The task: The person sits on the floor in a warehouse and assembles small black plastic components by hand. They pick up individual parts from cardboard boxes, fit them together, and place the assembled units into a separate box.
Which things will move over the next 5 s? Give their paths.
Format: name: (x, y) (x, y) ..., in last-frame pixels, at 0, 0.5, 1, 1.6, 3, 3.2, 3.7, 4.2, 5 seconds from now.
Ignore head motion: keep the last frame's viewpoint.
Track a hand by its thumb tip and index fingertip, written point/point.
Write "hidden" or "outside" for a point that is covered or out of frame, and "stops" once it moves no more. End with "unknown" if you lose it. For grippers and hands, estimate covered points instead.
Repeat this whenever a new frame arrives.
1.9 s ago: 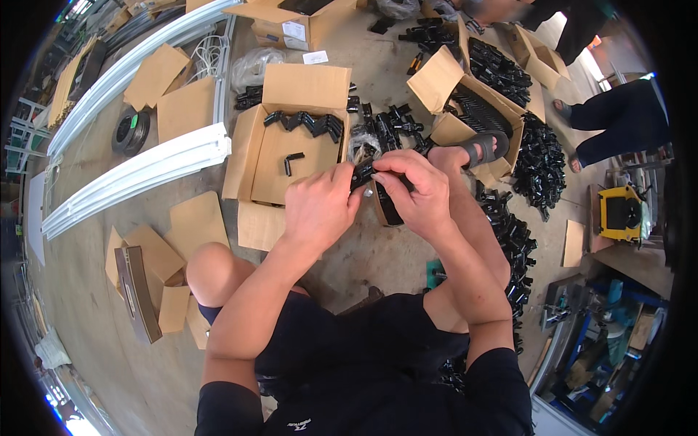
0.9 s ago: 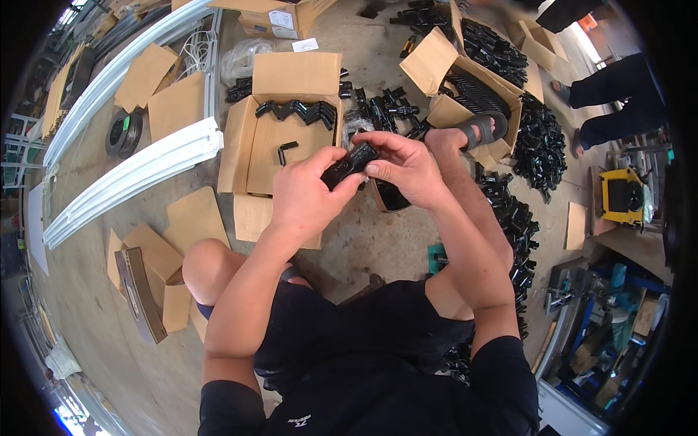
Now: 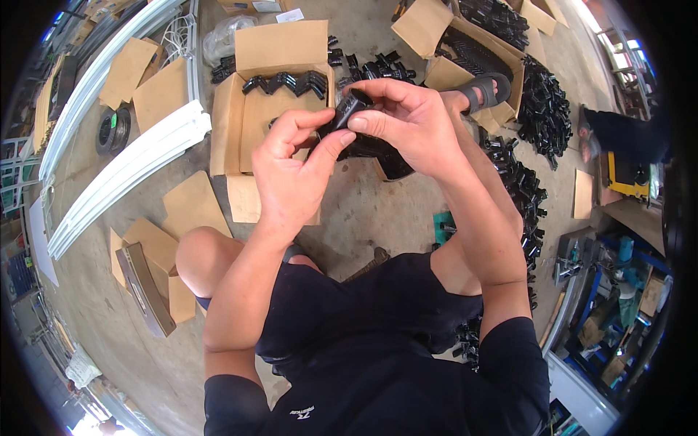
black three-way pipe joint: (351, 125) (286, 113) (233, 109) (262, 109) (347, 120) (347, 119) (347, 118) (351, 121) (356, 121)
left hand: (347, 135)/(333, 120) (267, 104)/(263, 94) (215, 106)/(215, 96) (246, 100)/(247, 94) (342, 129)/(327, 111) (343, 129)/(326, 111) (341, 126)/(328, 111) (338, 131)/(326, 116) (347, 129)/(338, 114)
right hand: (355, 117)/(350, 93) (353, 81)/(355, 80) (349, 121)/(351, 124) (351, 106)/(348, 100) (362, 124)/(357, 118) (365, 123)/(358, 115) (363, 123)/(359, 120) (370, 129)/(374, 125) (368, 128)/(371, 124)

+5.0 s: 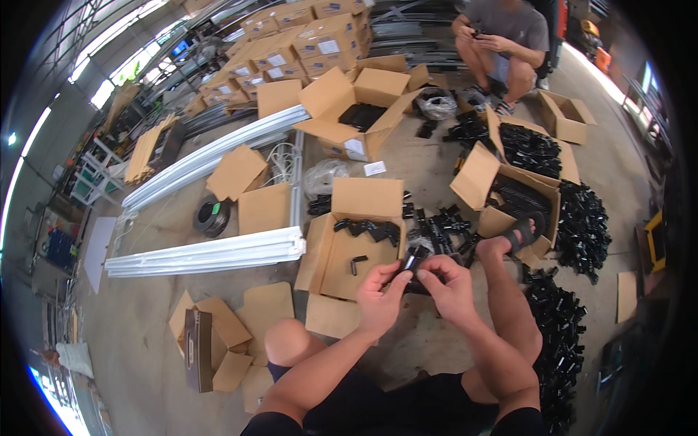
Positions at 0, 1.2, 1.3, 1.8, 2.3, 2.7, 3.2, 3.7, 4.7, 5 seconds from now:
black three-way pipe joint: (413, 269) (417, 272) (418, 271) (423, 260) (421, 257) (421, 260) (418, 262) (410, 260) (416, 265) (408, 261)
left hand: (407, 274)/(403, 264) (410, 278)/(406, 268) (411, 277)/(407, 266) (420, 270)/(416, 258) (415, 268)/(411, 258) (415, 270)/(413, 259) (414, 272)/(412, 260) (406, 265)/(404, 256) (409, 270)/(406, 262) (404, 266)/(402, 258)
right hand: (421, 274)/(423, 272) (427, 277)/(430, 273) (427, 277)/(430, 273) (438, 267)/(436, 263) (440, 260)/(436, 259) (433, 268)/(433, 266) (429, 269)/(433, 271) (421, 276)/(419, 266) stops

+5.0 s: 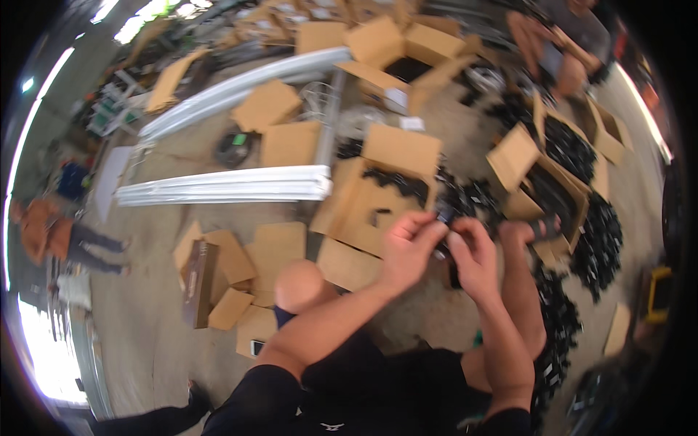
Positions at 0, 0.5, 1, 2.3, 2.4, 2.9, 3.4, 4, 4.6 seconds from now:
black three-way pipe joint: (443, 223) (435, 226) (588, 350) hidden hidden hidden hidden hidden hidden
black L-shaped joint half: (381, 214) (381, 214) (381, 214) (381, 214) (381, 214) (381, 214) (396, 228) (419, 249) (431, 253)
black L-shaped joint half: (371, 173) (371, 173) (371, 173) (371, 173) (371, 173) (365, 170) (354, 198) (406, 221) (454, 247)
left hand: (438, 227)/(437, 218) (418, 207)/(419, 201) (425, 213)/(436, 217) (312, 162)/(317, 155) (307, 162)/(313, 155) (287, 175)/(297, 167) (295, 177)/(301, 171) (396, 214)/(429, 221) (429, 237)/(450, 251)
right hand: (452, 239)/(454, 231) (440, 239)/(447, 217) (581, 357)/(588, 352) (392, 208)/(391, 201) (385, 214)/(383, 207) (374, 191)/(377, 185) (369, 202)/(371, 199) (426, 249)/(421, 240) (446, 257)/(444, 248)

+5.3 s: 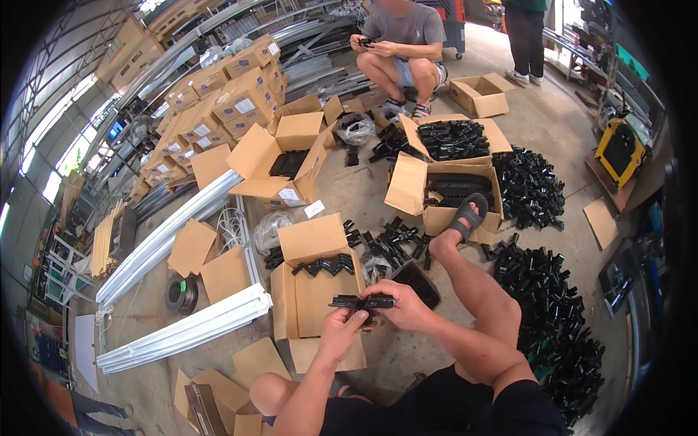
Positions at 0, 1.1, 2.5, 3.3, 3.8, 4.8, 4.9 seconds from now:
black L-shaped joint half: (373, 304) (384, 301) (322, 278) (345, 274) (347, 277) (342, 276) (342, 274)
black L-shaped joint half: (349, 303) (318, 296) (284, 286) (256, 299) (246, 305) (226, 317) (221, 317)
left hand: (362, 311)/(369, 310) (365, 313)/(346, 291) (306, 293)/(272, 271) (321, 297)/(287, 270) (322, 302)/(283, 273) (322, 301)/(295, 279) (321, 300)/(294, 279)
right hand: (372, 310)/(364, 295) (377, 306)/(368, 283) (395, 280)/(398, 279) (331, 289)/(315, 284) (323, 293)/(311, 287) (323, 298)/(316, 288) (324, 297)/(317, 289)

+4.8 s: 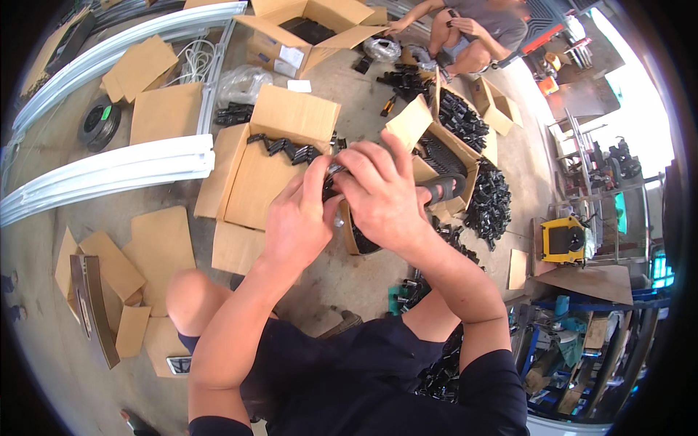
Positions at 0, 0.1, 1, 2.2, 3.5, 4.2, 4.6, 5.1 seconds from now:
black L-shaped joint half: (335, 174) (337, 172) (322, 157) (312, 152) (367, 160) (394, 170) stops
black L-shaped joint half: (328, 185) (328, 186) (311, 180) (284, 138) (341, 151) (365, 162) stops
left hand: (334, 199)/(328, 156) (335, 197)/(328, 155) (325, 187)/(315, 161) (288, 157)/(282, 151) (348, 171)/(342, 164) (372, 181)/(364, 171) stops
right hand: (351, 197)/(349, 180) (353, 197)/(350, 182) (378, 179)/(377, 164) (328, 204)/(329, 203) (378, 205)/(376, 196) (387, 179)/(385, 173) (390, 178)/(385, 178) (388, 180)/(383, 179)

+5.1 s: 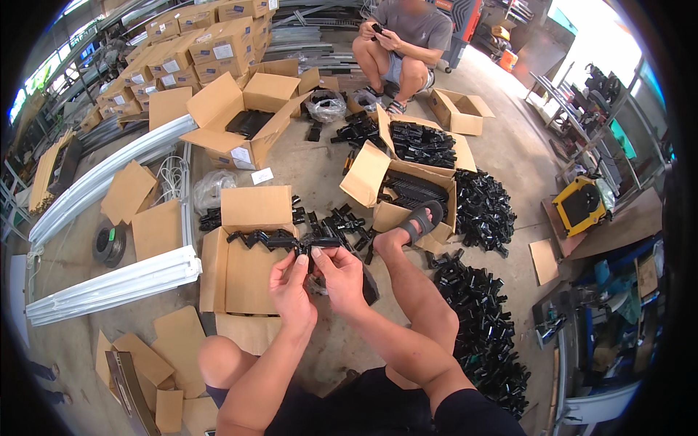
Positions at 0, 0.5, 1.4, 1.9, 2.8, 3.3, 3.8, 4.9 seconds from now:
black L-shaped joint half: (320, 244) (320, 246) (322, 247) (324, 245) (327, 279) (332, 277) (332, 274) (322, 272)
black L-shaped joint half: (289, 244) (290, 246) (292, 246) (292, 245) (299, 278) (303, 276) (303, 270) (299, 265)
left hand: (301, 261)/(295, 255) (302, 261)/(294, 256) (304, 261)/(297, 256) (305, 261)/(298, 256) (300, 278)/(314, 279) (320, 290)/(316, 269) (318, 282)/(286, 243) (313, 280)/(308, 259)
right hand: (317, 252)/(314, 253) (316, 253)/(314, 255) (319, 254)/(317, 253) (319, 254)/(317, 253) (324, 285)/(316, 266) (321, 287)/(322, 257) (323, 282)/(324, 254) (319, 275)/(319, 255)

